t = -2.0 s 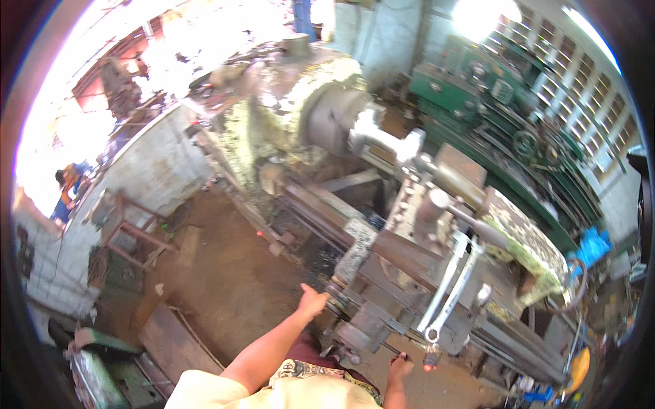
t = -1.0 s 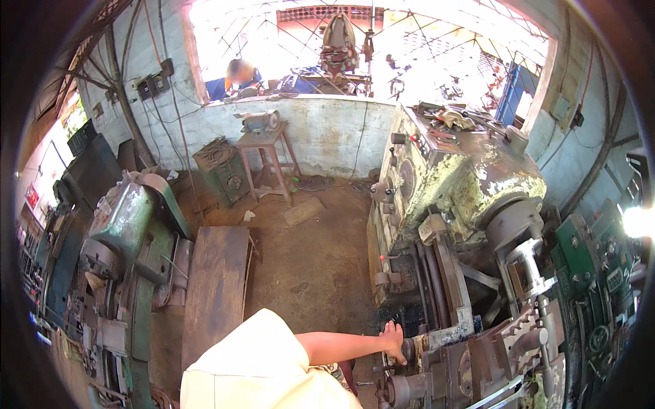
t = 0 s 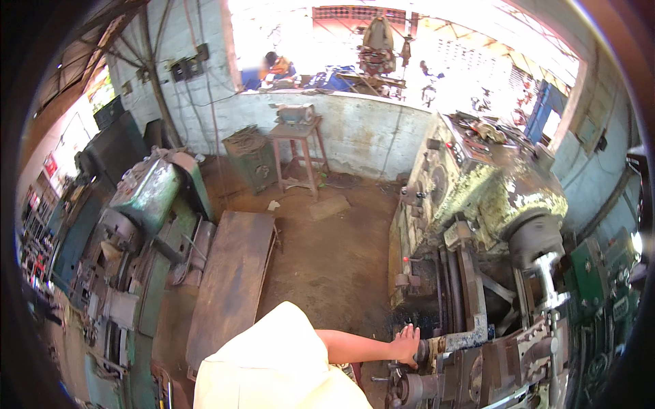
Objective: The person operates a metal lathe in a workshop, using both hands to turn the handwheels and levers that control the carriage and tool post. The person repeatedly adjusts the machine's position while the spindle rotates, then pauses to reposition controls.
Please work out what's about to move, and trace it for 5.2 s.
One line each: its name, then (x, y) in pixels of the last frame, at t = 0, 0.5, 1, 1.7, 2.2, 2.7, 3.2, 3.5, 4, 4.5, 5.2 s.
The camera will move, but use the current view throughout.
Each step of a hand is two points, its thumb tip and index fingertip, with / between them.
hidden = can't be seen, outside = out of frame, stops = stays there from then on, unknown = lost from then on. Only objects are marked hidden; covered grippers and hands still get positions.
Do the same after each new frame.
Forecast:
large spoked metal carriage handwheel: (403, 350) (408, 348) (414, 347) (414, 347) (414, 347) (417, 350) (413, 350) (413, 349) (413, 349) (407, 348) (406, 349)

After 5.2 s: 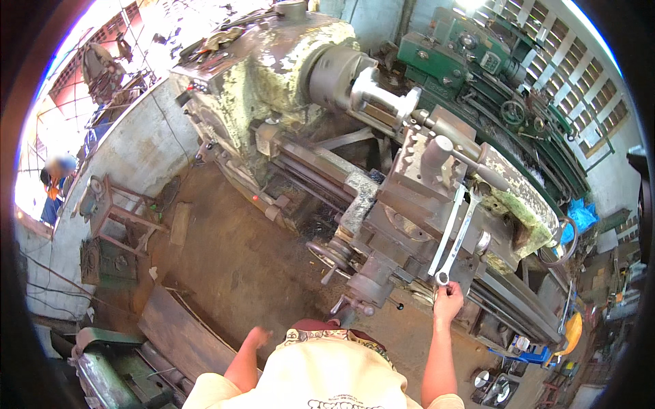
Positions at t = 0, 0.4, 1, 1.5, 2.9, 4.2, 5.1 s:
left hand: (272, 337)/(266, 336) (284, 316)/(279, 308) (263, 358)/(259, 360) (274, 333)/(270, 332) (267, 340)/(261, 337) (270, 343)/(265, 339) (268, 342)/(267, 342)
right hand: (443, 285)/(444, 286) (443, 282)/(445, 283) (451, 273)/(455, 271) (451, 273)/(455, 273) (447, 279)/(449, 280) stops

